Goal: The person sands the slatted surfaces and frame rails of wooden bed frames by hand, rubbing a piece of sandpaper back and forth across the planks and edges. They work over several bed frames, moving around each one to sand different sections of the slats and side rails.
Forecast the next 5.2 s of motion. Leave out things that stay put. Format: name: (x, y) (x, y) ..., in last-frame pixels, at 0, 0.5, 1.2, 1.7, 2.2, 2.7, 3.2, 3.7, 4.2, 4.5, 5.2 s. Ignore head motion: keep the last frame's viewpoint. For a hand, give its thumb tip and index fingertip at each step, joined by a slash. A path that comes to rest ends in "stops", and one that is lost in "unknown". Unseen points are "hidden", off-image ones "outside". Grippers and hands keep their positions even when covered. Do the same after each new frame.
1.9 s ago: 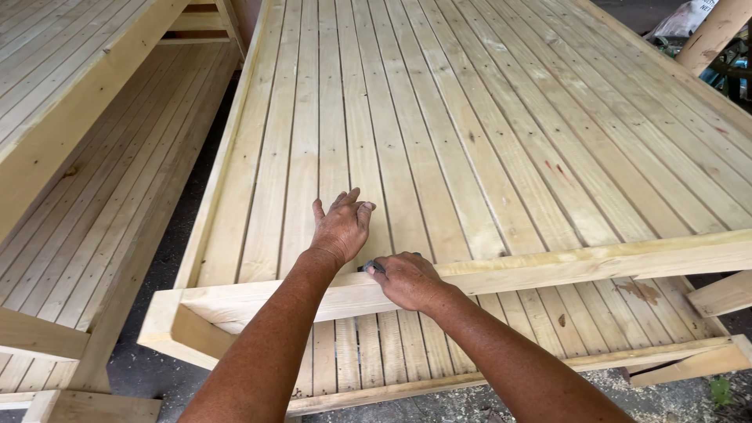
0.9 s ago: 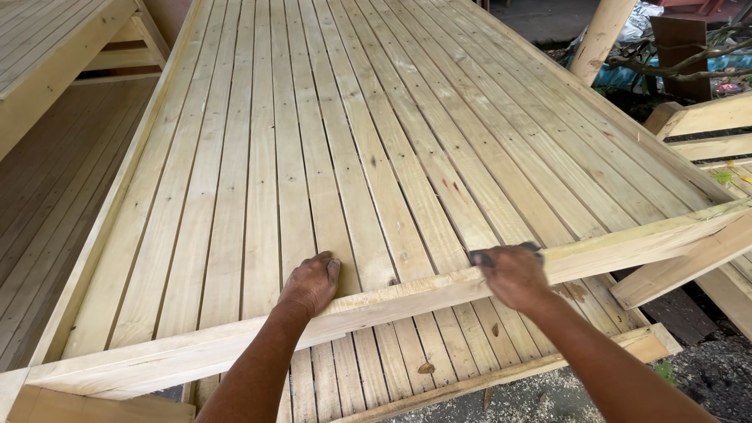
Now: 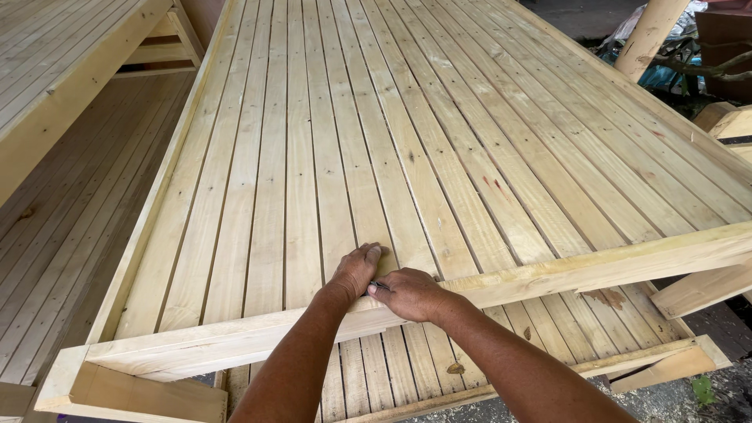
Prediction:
dark gray sandpaper sheet: (382, 286) (362, 293) (470, 262) (420, 284) (429, 285) (478, 267) (507, 262) (589, 249) (675, 232) (671, 229) (711, 224)
left hand: (386, 245)/(395, 240) (367, 230)/(390, 231) (399, 234)/(409, 231) (384, 223)/(405, 223) (397, 235)/(406, 232) (403, 248)/(406, 242) (401, 246)/(405, 245) (400, 244)/(400, 243) (448, 233)/(443, 228) (483, 220)/(479, 215) (476, 221)/(472, 218)
right hand: (369, 286)/(388, 297) (350, 297)/(362, 305) (467, 291)/(434, 266) (415, 322)/(382, 296) (418, 318)/(397, 287) (454, 286)/(447, 260) (480, 275)/(475, 258) (555, 245)/(555, 233) (634, 224)/(631, 212) (647, 234)/(631, 211) (671, 235)/(670, 203)

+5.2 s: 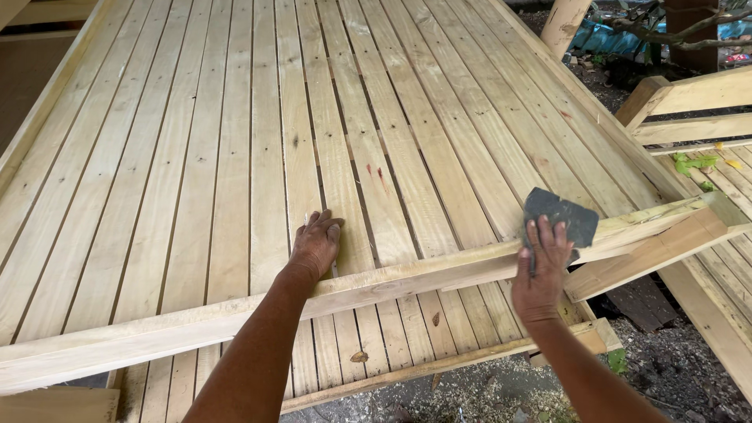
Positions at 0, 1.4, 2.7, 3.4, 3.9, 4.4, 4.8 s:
dark gray sandpaper sheet: (558, 224) (409, 249) (464, 227) (480, 208) (475, 249) (503, 241) (501, 244)
left hand: (343, 215)/(350, 209) (334, 207)/(344, 200) (431, 205)/(440, 205) (476, 216)/(477, 210) (474, 290)/(483, 254) (514, 252)/(511, 244) (510, 253)/(514, 249)
right hand: (520, 235)/(526, 199) (380, 274)/(370, 244) (468, 221)/(467, 222) (486, 181)/(468, 185) (530, 181)/(531, 181) (587, 160)/(573, 151) (612, 165)/(591, 151)

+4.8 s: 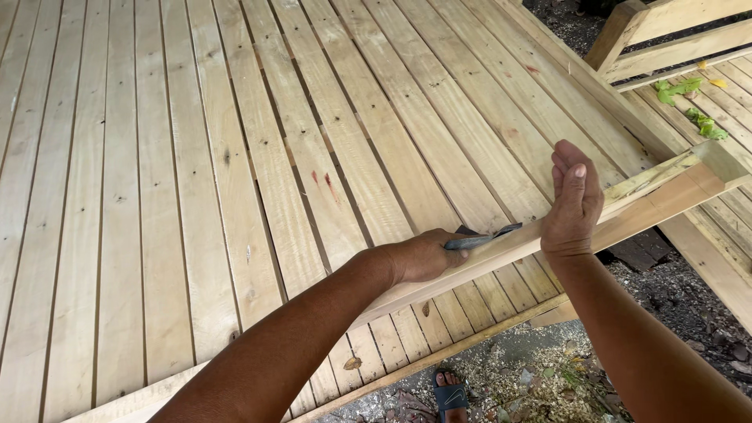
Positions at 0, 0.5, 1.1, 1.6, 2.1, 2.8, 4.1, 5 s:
dark gray sandpaper sheet: (477, 239) (521, 226) (589, 200) (647, 171) (484, 76) (449, 90) (450, 80) (435, 98)
left hand: (487, 251)/(493, 239) (527, 243)/(538, 221) (611, 212)/(617, 189) (670, 176)/(665, 179) (490, 110)/(492, 60) (482, 94)/(469, 70) (473, 76)/(461, 54) (465, 104)/(449, 80)
right hand: (592, 136)/(564, 117) outside/(718, 75) outside/(717, 95) outside/(693, 114) (716, 85)/(679, 121) (560, 73)/(556, 55) (522, 64)/(506, 39) (451, 62)/(438, 35)

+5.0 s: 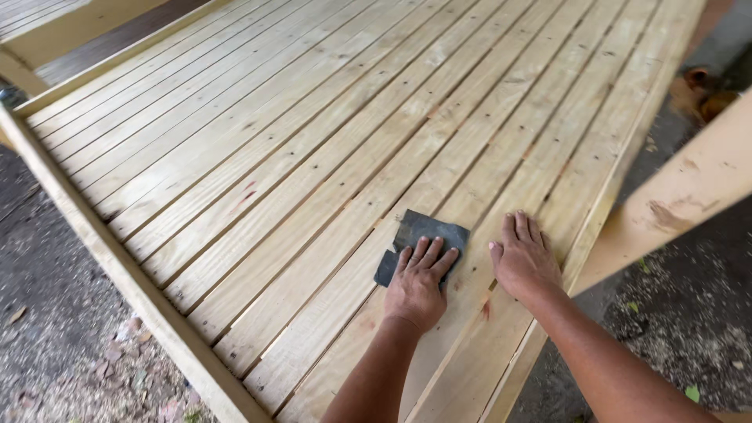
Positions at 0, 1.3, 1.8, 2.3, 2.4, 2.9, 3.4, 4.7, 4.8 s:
dark gray sandpaper sheet: (421, 247) (324, 175) (290, 135) (324, 113) (267, 155) (293, 121) (305, 116) (207, 176) (191, 183)
left hand: (443, 281)/(454, 247) (302, 165)/(295, 163) (260, 221)/(217, 221) (235, 227)/(185, 233) (235, 228)/(185, 234) (235, 225)/(186, 232) (235, 224)/(187, 230) (223, 225)/(176, 235) (227, 227)/(182, 237)
right hand: (488, 236)/(510, 202) (323, 143)/(313, 159) (275, 158)/(262, 138) (303, 134)/(293, 113) (250, 177)/(238, 163) (265, 139)/(258, 121) (270, 132)/(269, 112) (179, 202)/(166, 189) (170, 214)/(153, 203)

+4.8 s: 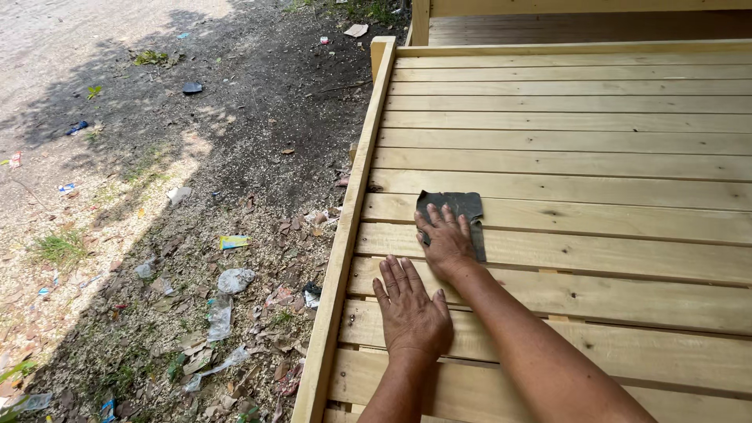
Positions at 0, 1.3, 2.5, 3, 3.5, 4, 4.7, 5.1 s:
dark gray sandpaper sheet: (451, 221) (397, 236) (492, 239) (616, 245) (748, 290) (495, 270) (459, 286) (581, 299)
left hand: (437, 292)/(400, 261) (375, 295)/(358, 255) (397, 287)/(367, 254) (398, 288)/(365, 254) (396, 288)/(365, 254) (393, 284)/(365, 251) (385, 281)/(368, 252) (388, 282)/(372, 253)
right hand: (411, 233)/(410, 209) (362, 256)/(359, 230) (461, 241)/(452, 219) (563, 227)/(572, 205) (682, 267)/(680, 239) (467, 285)/(455, 259) (445, 312)/(423, 283) (538, 306)/(541, 268)

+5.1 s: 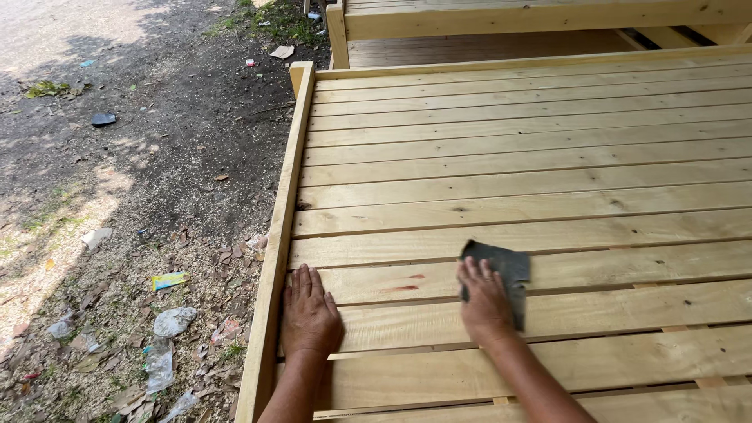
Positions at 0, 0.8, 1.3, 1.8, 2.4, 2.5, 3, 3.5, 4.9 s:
dark gray sandpaper sheet: (496, 280) (393, 266) (361, 256) (404, 243) (372, 238) (348, 241) (360, 239) (348, 243) (524, 226)
left hand: (328, 292)/(309, 267) (318, 302)/(302, 274) (321, 302)/(305, 275) (322, 302)/(306, 275) (325, 300)/(306, 277) (325, 301)/(306, 279) (323, 302)/(303, 277) (321, 302)/(300, 274) (313, 303)/(295, 277)
right hand: (463, 291)/(462, 258) (386, 288)/(357, 259) (357, 279)/(327, 258) (397, 265)/(380, 257) (372, 266)/(358, 269) (343, 268)/(333, 271) (350, 269)/(343, 270) (330, 270)/(331, 273) (495, 252)/(491, 219)

